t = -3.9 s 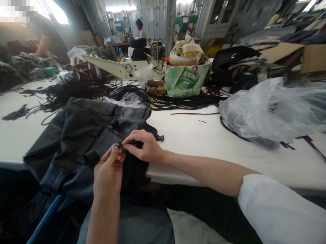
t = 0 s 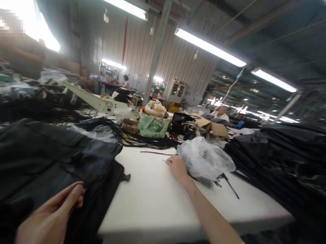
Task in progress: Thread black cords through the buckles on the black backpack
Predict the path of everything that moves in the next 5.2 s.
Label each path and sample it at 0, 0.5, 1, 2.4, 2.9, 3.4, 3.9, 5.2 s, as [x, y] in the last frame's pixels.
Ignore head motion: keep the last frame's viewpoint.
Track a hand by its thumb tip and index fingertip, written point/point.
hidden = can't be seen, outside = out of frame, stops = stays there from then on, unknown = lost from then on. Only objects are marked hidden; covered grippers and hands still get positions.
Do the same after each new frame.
small metal needle: [166, 161] [116, 166] [91, 180] [84, 188] [82, 190] [81, 194] hidden hidden
black cord: [85, 187] [88, 185] [87, 181] [84, 190] [82, 192] [80, 193] [79, 193] [75, 194]
right hand: [165, 159]/[169, 167] [123, 169]/[121, 170] [98, 185]/[91, 186] [90, 191]/[83, 193] [86, 193]/[81, 194] [82, 199]/[79, 190] [81, 199]/[79, 192] [82, 198]/[74, 195]

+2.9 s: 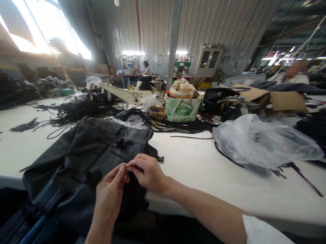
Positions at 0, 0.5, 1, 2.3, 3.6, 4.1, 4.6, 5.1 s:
small metal needle: [126, 165] [126, 169] hidden hidden hidden [172, 138] [180, 141] [187, 143]
right hand: [129, 168]/[126, 169] [127, 172]/[124, 165] [127, 172]/[124, 167] [127, 171]/[121, 168] [131, 167]/[134, 168] [175, 137]/[174, 140] [161, 147]/[159, 141] [126, 170]/[120, 166]

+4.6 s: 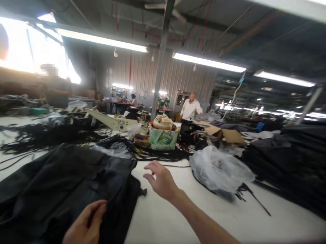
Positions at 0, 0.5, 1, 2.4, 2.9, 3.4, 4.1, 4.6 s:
small metal needle: [162, 169] [169, 171] stops
black cord: [108, 202] [102, 203] [98, 204] [101, 204] [103, 204] [104, 204] [100, 211] [98, 212]
left hand: [106, 205]/[105, 203] [98, 204]/[100, 202] [99, 203]/[103, 208] [103, 202]/[101, 203] unknown
right hand: [145, 176]/[143, 170] [106, 205]/[100, 201] [107, 206]/[96, 203] [109, 202]/[104, 198] unknown

